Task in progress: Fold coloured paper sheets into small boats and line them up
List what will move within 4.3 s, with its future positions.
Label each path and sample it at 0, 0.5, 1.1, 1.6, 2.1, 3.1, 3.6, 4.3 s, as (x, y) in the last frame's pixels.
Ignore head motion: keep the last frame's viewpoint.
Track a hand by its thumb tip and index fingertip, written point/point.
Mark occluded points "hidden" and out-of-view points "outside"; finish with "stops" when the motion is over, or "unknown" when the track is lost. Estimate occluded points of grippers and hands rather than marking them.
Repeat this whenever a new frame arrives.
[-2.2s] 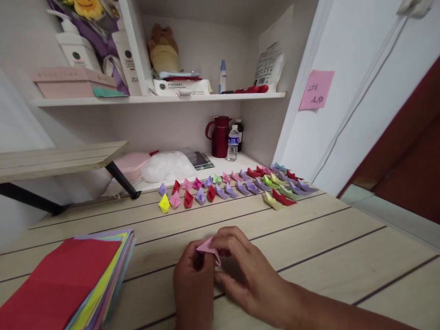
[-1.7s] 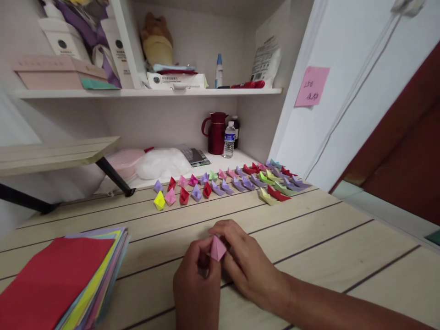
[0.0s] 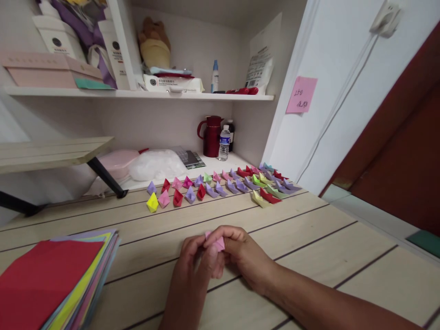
pink folded paper boat: (215, 241) (207, 241) (204, 239) (202, 245) (202, 246) (203, 240) (198, 237) (214, 249)
left hand: (213, 246)/(214, 242) (208, 243)/(208, 246) (206, 243)/(204, 251) (201, 239)/(202, 248) (203, 242)/(204, 256) (206, 240)/(208, 249) (200, 241)/(200, 249) (208, 244)/(207, 237)
right hand: (211, 242)/(206, 245) (210, 246)/(202, 224) (208, 245)/(216, 250) (205, 248)/(212, 259) (210, 248)/(210, 259) (207, 245)/(212, 261) (202, 256)/(208, 251) (217, 247)/(221, 260)

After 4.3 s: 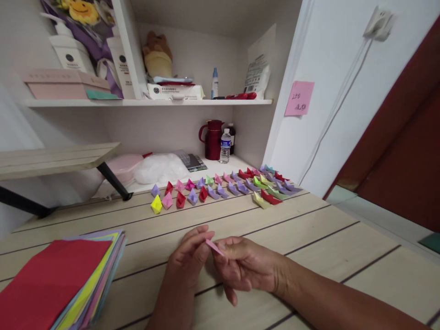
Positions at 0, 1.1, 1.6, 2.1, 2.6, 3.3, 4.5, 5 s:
pink folded paper boat: (214, 247) (208, 248) (214, 234) (216, 231) (218, 226) (209, 244) (208, 244) (216, 246)
left hand: (209, 242)/(208, 236) (203, 241)/(205, 251) (191, 236)/(197, 239) (205, 244)/(211, 245) (205, 244)/(209, 241) (203, 236)/(198, 276) (209, 243)/(209, 246) (214, 245)/(215, 243)
right hand: (217, 245)/(221, 258) (211, 246)/(217, 253) (217, 230)/(218, 235) (219, 226)/(220, 233) (221, 222)/(221, 228) (216, 237)/(211, 244) (215, 257)/(208, 222) (209, 255)/(208, 246)

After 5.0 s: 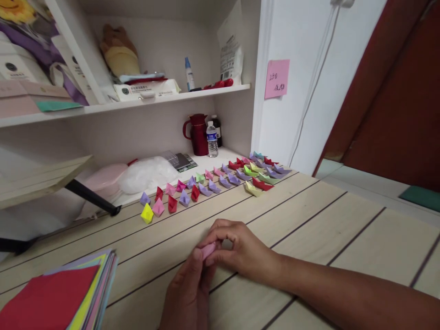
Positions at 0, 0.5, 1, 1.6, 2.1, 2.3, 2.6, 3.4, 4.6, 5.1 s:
pink folded paper boat: (208, 250) (201, 248) (198, 246) (202, 247) (211, 243) (209, 253) (209, 258) (204, 259) (201, 261) (205, 266)
left hand: (205, 252)/(208, 246) (202, 250)/(202, 249) (199, 256)/(200, 248) (200, 256)/(203, 248) (186, 247)/(187, 251) (199, 251)/(199, 242) (206, 254)/(208, 256) (204, 251)/(205, 253) (204, 262)/(208, 266) (205, 268)/(209, 269)
right hand: (202, 261)/(201, 252) (201, 262)/(198, 242) (209, 253)/(195, 233) (207, 270)/(192, 235) (205, 257)/(212, 256) (203, 268)/(214, 267) (201, 283)/(211, 279) (204, 254)/(209, 258) (202, 254)/(209, 263) (201, 265)/(199, 253)

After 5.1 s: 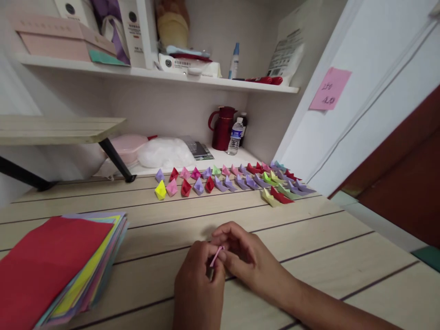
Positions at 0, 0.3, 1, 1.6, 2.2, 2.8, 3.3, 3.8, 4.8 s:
pink folded paper boat: (217, 256) (218, 253) (227, 229) (227, 234) (229, 237) (218, 236) stops
left hand: (214, 257)/(218, 260) (219, 253)/(220, 256) (216, 244)/(206, 235) (218, 248)/(219, 243) (232, 249)/(230, 244) (222, 245)/(217, 248) (222, 242)/(220, 259) (219, 243)/(208, 266) (220, 243)/(208, 268)
right hand: (217, 253)/(214, 241) (221, 255)/(211, 239) (225, 234)/(218, 219) (225, 232)/(222, 216) (235, 249)/(216, 223) (234, 250)/(215, 223) (227, 251)/(217, 222) (234, 250)/(217, 228) (236, 249)/(222, 221)

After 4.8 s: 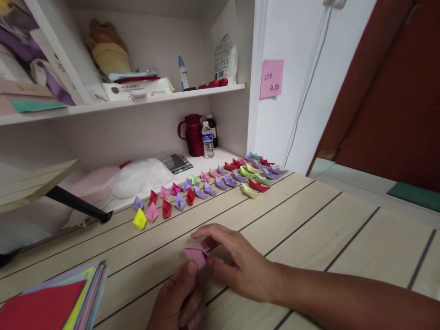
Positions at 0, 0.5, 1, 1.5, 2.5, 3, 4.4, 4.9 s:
pink folded paper boat: (196, 257) (201, 256) (204, 257) (204, 258) (203, 263) (201, 262) (197, 265) (198, 271)
right hand: (214, 264)/(192, 241) (222, 264)/(195, 255) (219, 257)/(204, 255) (217, 263)/(202, 254) (216, 263)/(210, 262) (211, 261)/(200, 265) (206, 274)/(196, 280) (209, 268)/(202, 281)

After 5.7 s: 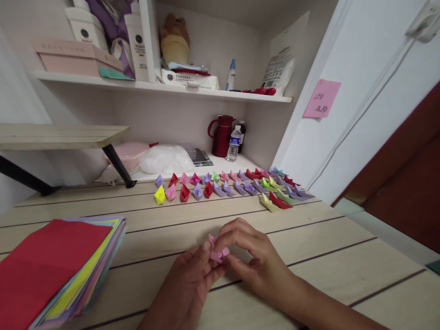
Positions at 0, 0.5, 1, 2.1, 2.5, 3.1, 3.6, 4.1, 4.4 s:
pink folded paper boat: (218, 252) (219, 254) (218, 245) (223, 251) (227, 245) (219, 255) (225, 252) (219, 247) (224, 235)
left hand: (213, 242)/(221, 246) (214, 240)/(222, 250) (215, 243)/(220, 245) (222, 250)/(225, 249) (235, 265)/(223, 262) (225, 259)/(222, 245) (224, 261)/(217, 240) (222, 255)/(210, 234) (217, 248)/(213, 243)
right hand: (226, 251)/(216, 257) (227, 250)/(220, 258) (228, 242)/(220, 243) (223, 243)/(221, 249) (230, 236)/(228, 246) (226, 250)/(222, 257) (242, 256)/(222, 259) (236, 249)/(226, 254) (231, 233)/(231, 239)

